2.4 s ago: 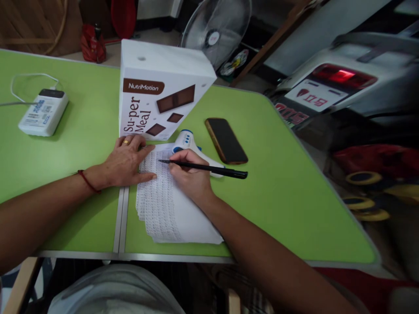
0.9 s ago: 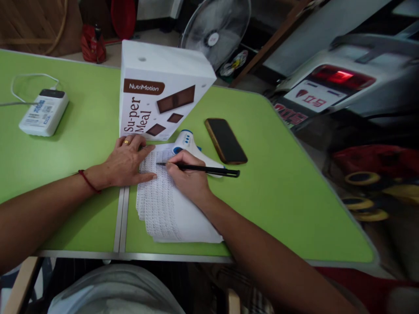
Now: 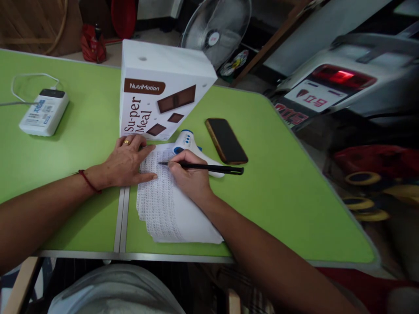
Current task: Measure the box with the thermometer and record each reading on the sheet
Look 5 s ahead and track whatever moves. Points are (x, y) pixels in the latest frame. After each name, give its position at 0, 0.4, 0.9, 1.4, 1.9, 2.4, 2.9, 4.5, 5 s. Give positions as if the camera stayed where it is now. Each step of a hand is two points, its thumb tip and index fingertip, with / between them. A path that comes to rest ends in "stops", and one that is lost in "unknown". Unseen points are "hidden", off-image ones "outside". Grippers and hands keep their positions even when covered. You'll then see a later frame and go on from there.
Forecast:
black pen: (202, 167) (202, 168) (204, 166) (204, 167) (203, 167) (201, 167) (202, 168) (206, 170) (181, 202)
white and blue infrared thermometer: (192, 147) (192, 147) (192, 147) (192, 147) (192, 147) (192, 147) (192, 147) (192, 147) (184, 146)
right hand: (171, 163)/(172, 167) (170, 164)/(173, 167) (172, 163)/(174, 166) (172, 163)/(174, 166) (170, 163)/(172, 167) (169, 165)/(172, 169) (170, 165)/(172, 169) (175, 162)/(173, 165) (187, 157)/(176, 141)

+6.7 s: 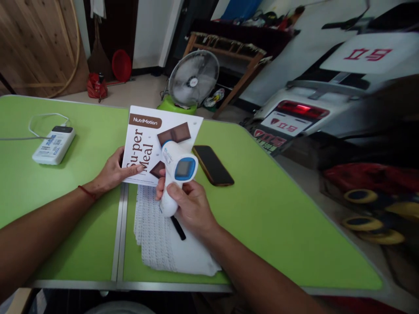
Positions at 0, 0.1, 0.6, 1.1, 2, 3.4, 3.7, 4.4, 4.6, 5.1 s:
black pen: (177, 226) (177, 226) (177, 226) (177, 226) (177, 226) (177, 226) (177, 226) (186, 197) (197, 193) (193, 189)
white and blue infrared thermometer: (176, 172) (174, 173) (169, 175) (169, 173) (171, 174) (183, 177) (186, 176) stops
white NutriMotion Super Meal box: (160, 146) (159, 146) (159, 148) (157, 146) (160, 147) (148, 136) (149, 134) (151, 131) stops
left hand: (145, 169)/(137, 153) (145, 169)/(136, 153) (145, 170)/(136, 153) (144, 171)/(135, 154) (144, 172)/(137, 155) (138, 158)/(127, 140) unknown
right hand: (162, 185)/(160, 188) (162, 186)/(159, 189) (156, 193)/(156, 188) (157, 193)/(154, 189) (159, 194)/(155, 182) (187, 188)/(182, 176) (189, 183)/(182, 171) (174, 182)/(175, 173) (182, 175)/(169, 180) (167, 187)/(166, 187)

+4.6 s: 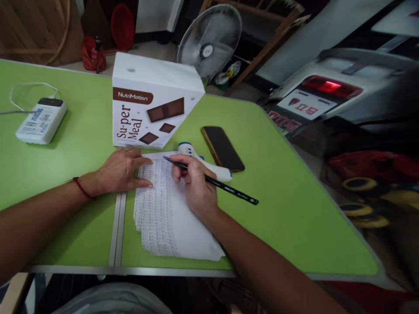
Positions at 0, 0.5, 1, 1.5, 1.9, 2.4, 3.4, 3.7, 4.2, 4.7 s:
black pen: (210, 180) (203, 174) (199, 175) (199, 175) (199, 175) (201, 174) (204, 173) (201, 175) stops
left hand: (153, 188)/(151, 165) (150, 179)/(151, 169) stops
right hand: (189, 158)/(172, 164) (169, 171)/(167, 171) stops

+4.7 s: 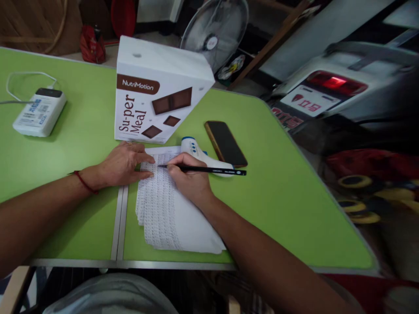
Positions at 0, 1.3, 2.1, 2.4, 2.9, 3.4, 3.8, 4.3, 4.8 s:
black pen: (203, 169) (206, 168) (205, 170) (203, 171) (204, 170) (205, 169) (207, 168) (207, 169) (192, 185)

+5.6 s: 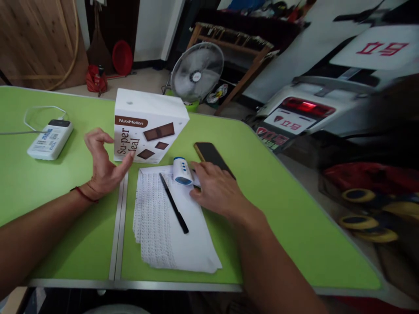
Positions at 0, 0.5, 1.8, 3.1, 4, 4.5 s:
white and blue infrared thermometer: (185, 174) (211, 150) (172, 177) stops
white NutriMotion Super Meal box: (148, 127) (148, 128) (153, 138) (157, 140) stops
left hand: (132, 152)/(113, 141) (136, 155)/(120, 134) (139, 157)/(134, 146) (142, 159)/(135, 147) stops
right hand: (194, 184)/(187, 166) (193, 169)/(202, 151) (158, 191)/(161, 189) (159, 191)/(160, 193) stops

